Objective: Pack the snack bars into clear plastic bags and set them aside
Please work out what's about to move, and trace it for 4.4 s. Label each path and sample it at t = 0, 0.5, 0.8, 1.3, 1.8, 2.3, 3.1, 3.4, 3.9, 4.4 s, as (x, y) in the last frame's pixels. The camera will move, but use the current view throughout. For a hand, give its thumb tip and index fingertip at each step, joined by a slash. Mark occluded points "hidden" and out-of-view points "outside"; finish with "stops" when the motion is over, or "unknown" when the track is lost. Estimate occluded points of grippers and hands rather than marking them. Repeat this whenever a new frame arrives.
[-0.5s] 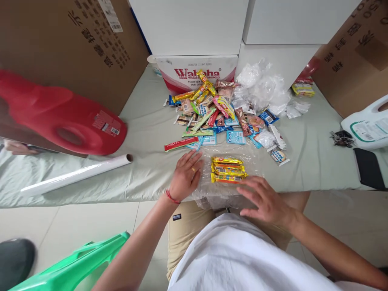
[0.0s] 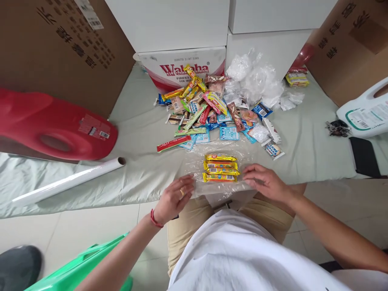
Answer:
clear plastic sheet: (221, 174) (218, 170) (217, 165) (221, 166) (210, 171) (217, 171) (233, 164) (231, 167) (229, 164) (211, 164)
bunch of yellow snack bars: (221, 172) (221, 172) (221, 172) (226, 171) (222, 173) (211, 176) (219, 165) (227, 169) (225, 166) (211, 166)
yellow snack bar: (220, 158) (220, 158) (220, 158) (220, 158) (210, 162) (216, 164) (219, 158) (220, 158) (221, 157) (210, 157)
left hand: (190, 191)/(196, 189) (168, 168)/(170, 164) (220, 190)/(230, 179) (224, 184)/(228, 171) (218, 173)/(216, 169) (182, 172)/(181, 167) (216, 162)/(220, 165) (220, 168)/(223, 165) (223, 170)/(225, 159) (204, 170)/(208, 165)
right hand: (247, 181)/(241, 181) (245, 158)/(244, 160) (244, 149)/(241, 148) (214, 145)/(214, 144) (214, 159)/(213, 162) (217, 180)/(204, 177) (220, 179)/(214, 181) (249, 137)/(247, 136) (244, 163)/(244, 165) (220, 159)/(218, 160)

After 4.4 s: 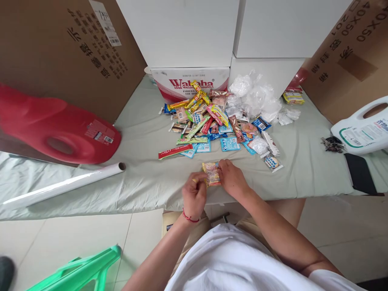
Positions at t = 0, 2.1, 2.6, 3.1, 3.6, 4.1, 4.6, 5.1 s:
clear plastic sheet: (212, 174) hidden (301, 105) stops
bunch of yellow snack bars: (212, 175) hidden (301, 106) stops
small clear plastic piece: (289, 116) (289, 116) (289, 122) (251, 79) hidden hidden hidden hidden
clear plastic sheet: hidden hidden hidden hidden (243, 105) (237, 111) (218, 176) (225, 181)
left hand: (205, 179)/(209, 175) (195, 181)/(198, 179) (194, 182)/(199, 181) (194, 183)/(198, 181) (193, 184)/(199, 183) (191, 186)/(195, 185) (208, 174)/(206, 178) (202, 178)/(204, 182)

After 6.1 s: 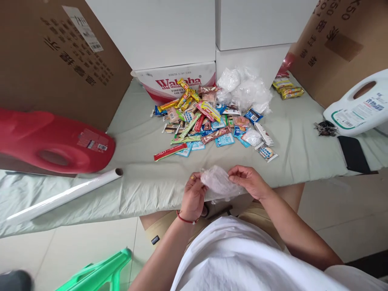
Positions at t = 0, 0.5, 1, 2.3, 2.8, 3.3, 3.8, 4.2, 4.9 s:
clear plastic sheet: (218, 181) (219, 196) (211, 191) (215, 170) (214, 183) (221, 182) (216, 180) (215, 176) (223, 181)
left hand: (206, 178)/(202, 179) (206, 177)/(201, 177) (194, 172)/(190, 173) (187, 175)/(189, 176) (207, 174)/(200, 163) (208, 170)/(202, 172) (199, 166)/(200, 160) (181, 163)/(175, 157) (206, 177)/(205, 165)
right hand: (230, 176)/(229, 172) (242, 166)/(242, 159) (211, 191)/(208, 181) (244, 154)/(240, 154) (239, 172)/(231, 177) (258, 181)/(251, 184) (231, 159)/(231, 160) (238, 153)/(241, 157) (236, 157)/(234, 143)

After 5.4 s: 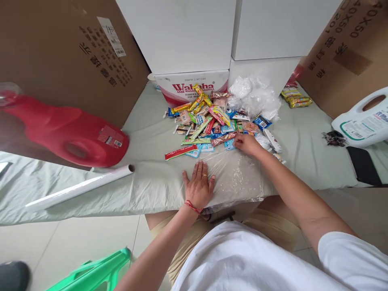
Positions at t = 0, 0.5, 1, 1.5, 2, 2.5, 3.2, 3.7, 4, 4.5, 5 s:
clear plastic sheet: (233, 178) (225, 177) (235, 178) (230, 178) (230, 178) (231, 181) (228, 183) (229, 184) (226, 185) (232, 181) (232, 180)
brown snack bar: (223, 138) (223, 138) (220, 140) (197, 129) (198, 135) (226, 166) (222, 167) (217, 165) stops
pair of green snack sticks: (198, 135) (198, 135) (198, 135) (193, 136) (188, 136) (219, 168) (223, 172) (226, 172) stops
red snack stick: (181, 152) (181, 152) (181, 152) (181, 152) (181, 152) (181, 152) (181, 152) (181, 152) (176, 151) (227, 160) (218, 157)
left hand: (212, 175)/(207, 163) (208, 167)/(207, 158) (209, 169)/(203, 156) (208, 169)/(203, 157) (209, 169)/(202, 156) (204, 167)/(202, 156) stops
right hand: (234, 142)/(234, 144) (226, 181)/(221, 172) (229, 137)/(222, 134) (209, 135)/(208, 131) (210, 142)/(207, 137) (238, 171)/(233, 167) (230, 177)/(225, 167) (203, 153)/(200, 151) (188, 149)/(187, 148) (239, 163)/(235, 159) unknown

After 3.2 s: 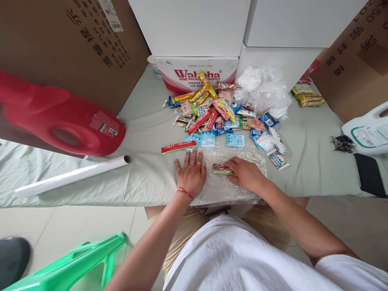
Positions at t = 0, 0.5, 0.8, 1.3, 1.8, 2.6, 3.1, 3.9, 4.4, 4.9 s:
red snack stick: (179, 146) (179, 146) (174, 146) (228, 161) (220, 159) stops
red snack stick: (200, 122) (200, 122) (200, 122) (200, 122) (200, 122) (226, 158) (229, 166) (229, 166) (229, 166) (220, 165)
red snack stick: (212, 120) (212, 120) (212, 120) (212, 120) (212, 120) (212, 120) (212, 120) (224, 142) (221, 158) (223, 169)
right hand: (230, 176)/(225, 166) (203, 150)/(200, 147) (188, 144)/(186, 143) (241, 163)/(236, 158) unknown

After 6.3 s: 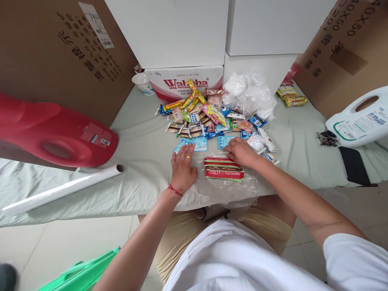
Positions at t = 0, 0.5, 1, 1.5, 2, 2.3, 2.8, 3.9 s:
clear plastic sheet: (224, 179) (219, 182) (221, 186) (220, 187) (222, 187) (222, 183) (223, 182) (227, 181)
pair of green snack sticks: (222, 167) (220, 171) (218, 176) (218, 178) (221, 177) (220, 174) (219, 173) hidden
red snack stick: (221, 161) (215, 168) (220, 168) (218, 170) (225, 168) (223, 165) (224, 165) (226, 166)
red snack stick: (222, 164) (215, 171) (220, 172) (218, 173) (224, 172) (222, 168) (223, 168) (226, 171)
red snack stick: (224, 174) (218, 179) (218, 181) (224, 186) (220, 183) (219, 179) (218, 181) (226, 178)
left hand: (191, 168)/(192, 146) (188, 172)/(193, 155) (206, 173)/(211, 166) (190, 197)/(200, 194) (215, 165)/(219, 161) (212, 171)/(215, 167) (213, 162)/(218, 159) (210, 173)/(214, 177)
right hand: (230, 155)/(224, 148) (227, 176)/(218, 175) (231, 177)/(221, 180) (229, 190)/(227, 180) (228, 185)/(226, 182) (226, 181)/(224, 179) (225, 185)/(224, 179) (198, 198)/(198, 200)

